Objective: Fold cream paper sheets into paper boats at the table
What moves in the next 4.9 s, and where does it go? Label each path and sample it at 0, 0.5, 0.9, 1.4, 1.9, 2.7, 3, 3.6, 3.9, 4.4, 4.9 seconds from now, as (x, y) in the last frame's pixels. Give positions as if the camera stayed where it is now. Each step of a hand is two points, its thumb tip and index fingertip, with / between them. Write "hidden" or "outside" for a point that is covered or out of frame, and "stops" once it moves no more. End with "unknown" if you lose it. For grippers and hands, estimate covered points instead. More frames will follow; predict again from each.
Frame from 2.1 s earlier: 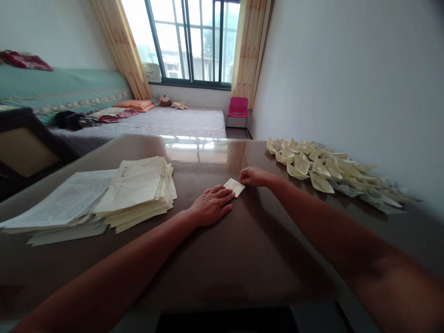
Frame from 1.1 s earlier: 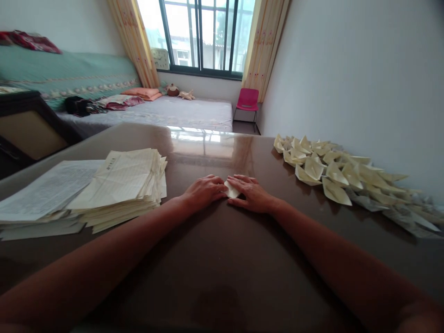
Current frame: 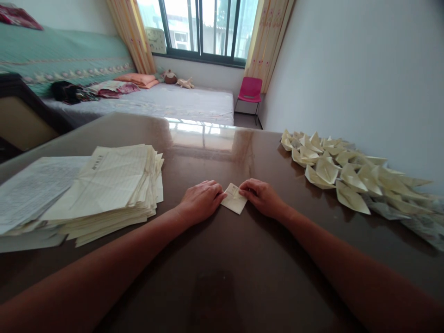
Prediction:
left hand: (226, 194)/(220, 198) (224, 193)/(219, 195) (232, 205)/(233, 202) (230, 203)/(226, 204) (229, 202)/(225, 204) (228, 196)/(232, 194) (227, 198)/(232, 194) (229, 205)/(223, 208) (225, 196)/(227, 192) (227, 196)/(233, 185) (228, 204)/(236, 200)
right hand: (241, 191)/(241, 194) (241, 192)/(240, 192) (241, 194)/(237, 194) (253, 205)/(246, 198) (244, 196)/(248, 196) (239, 202)/(237, 194) (245, 199)/(242, 196) (245, 203)/(240, 203) (241, 195)/(238, 193) (240, 192)/(241, 193) (243, 200)/(239, 198)

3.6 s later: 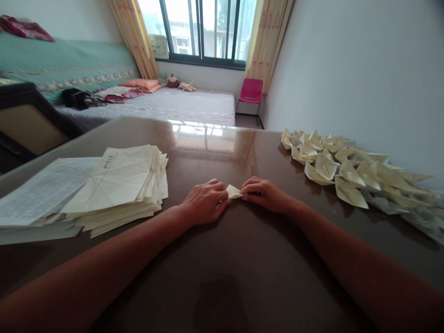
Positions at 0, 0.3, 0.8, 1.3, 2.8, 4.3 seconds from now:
left hand: (229, 200)/(224, 203) (225, 192)/(227, 188) (227, 192)/(233, 182) (228, 200)/(236, 196) (225, 200)/(225, 200) (235, 193)/(237, 179)
right hand: (244, 198)/(240, 198) (241, 191)/(238, 190) (240, 189)/(241, 189) (243, 196)/(239, 195) (241, 195)/(235, 188) (241, 188)/(240, 191)

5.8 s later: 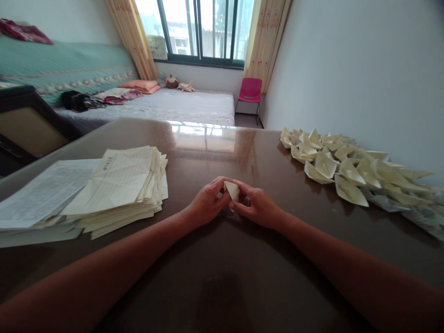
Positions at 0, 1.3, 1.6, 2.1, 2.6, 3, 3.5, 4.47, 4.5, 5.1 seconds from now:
cream paper folded into a boat: (232, 191) (237, 206) (239, 207) (238, 206) (238, 205) (239, 206) (242, 208) (236, 199) (236, 199) (235, 188)
left hand: (230, 193)/(235, 189) (229, 205)/(232, 202) (233, 206)/(235, 207) (233, 213)/(231, 214) (234, 217)/(236, 217) (236, 222)/(233, 221) (240, 220)/(232, 222) (236, 195)/(234, 192) (236, 195)/(234, 192) (226, 182)/(225, 184)
right hand: (231, 206)/(229, 181) (242, 204)/(240, 200) (246, 207)/(243, 206) (246, 210)/(244, 210) (243, 211)/(239, 213) (240, 205)/(239, 205) (237, 203)/(238, 197) (238, 194)/(237, 194) (238, 194)/(237, 194) (244, 184)/(245, 184)

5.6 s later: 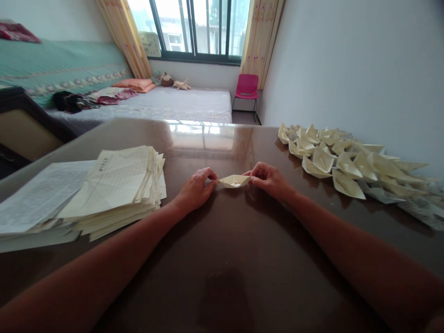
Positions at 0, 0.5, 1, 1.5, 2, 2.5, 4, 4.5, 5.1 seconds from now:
cream paper folded into a boat: (234, 181) (233, 187) (233, 191) (232, 191) (233, 190) (233, 191) (234, 192) (235, 195) (370, 197)
left hand: (217, 181)/(217, 181) (226, 195)/(222, 196) (228, 198)/(221, 199) (230, 201)/(217, 199) (228, 197)/(218, 199) (231, 198)/(227, 198) (227, 199)/(230, 202) (228, 200)/(237, 199) (224, 202)/(239, 202)
right hand: (249, 180)/(254, 179) (246, 190)/(247, 184) (238, 197)/(240, 198) (241, 195)/(246, 196) (239, 197)/(243, 187) (239, 196)/(240, 191) (240, 190)/(235, 190) (238, 197)/(234, 192) (359, 191)/(353, 190)

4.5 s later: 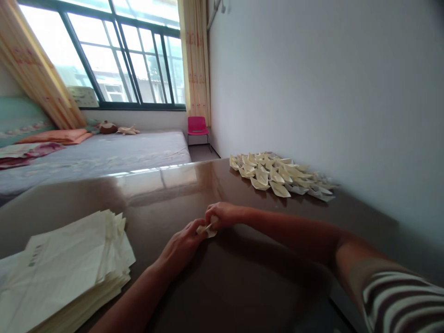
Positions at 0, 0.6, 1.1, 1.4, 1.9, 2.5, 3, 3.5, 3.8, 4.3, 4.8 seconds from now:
cream paper folded into a boat: (209, 229) (291, 196) (301, 196) (298, 197) stops
cream lined paper sheet with printed header: (52, 268) (52, 268) (52, 268) (52, 268) (52, 268) (47, 273) (184, 214) (197, 207) stops
left hand: (204, 237)/(212, 233) (201, 240)/(214, 235) (206, 237)/(214, 238) (199, 266)/(210, 262) (81, 303)/(91, 266) (60, 294)/(70, 281) (204, 234)/(208, 230) (191, 230)/(193, 230) (186, 226)/(180, 208) (188, 225)/(192, 220) (204, 230)/(207, 220)
right hand: (212, 230)/(208, 227) (285, 194)/(283, 194) (295, 194)/(298, 193) (294, 191)/(299, 193) (276, 242)/(272, 239) (229, 234)/(228, 236) (210, 226)/(197, 225) (215, 208)/(221, 216) (210, 207)/(214, 210) (211, 208)/(211, 203) (211, 208)/(208, 199)

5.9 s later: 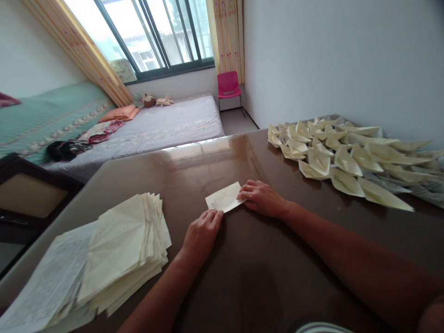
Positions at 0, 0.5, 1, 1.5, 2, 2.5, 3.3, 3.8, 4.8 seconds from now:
cream lined paper sheet with printed header: (225, 198) (231, 207) (230, 206) (229, 204) (229, 204) (229, 203) (228, 201) (229, 203) (224, 196)
left hand: (218, 219)/(223, 214) (221, 219)/(224, 214) (221, 227)/(226, 226) (219, 223)/(221, 219) (234, 233)/(232, 213) (234, 232)/(232, 213) (233, 231)/(233, 213) (228, 228)/(228, 218) (218, 220)/(215, 201)
right hand: (243, 202)/(240, 202) (243, 218)/(235, 213) (237, 202)/(241, 207) (237, 198)/(242, 201) (236, 198)/(243, 201) (236, 197)/(242, 198) (240, 218)/(234, 215) (252, 216)/(248, 215) (235, 196)/(234, 172)

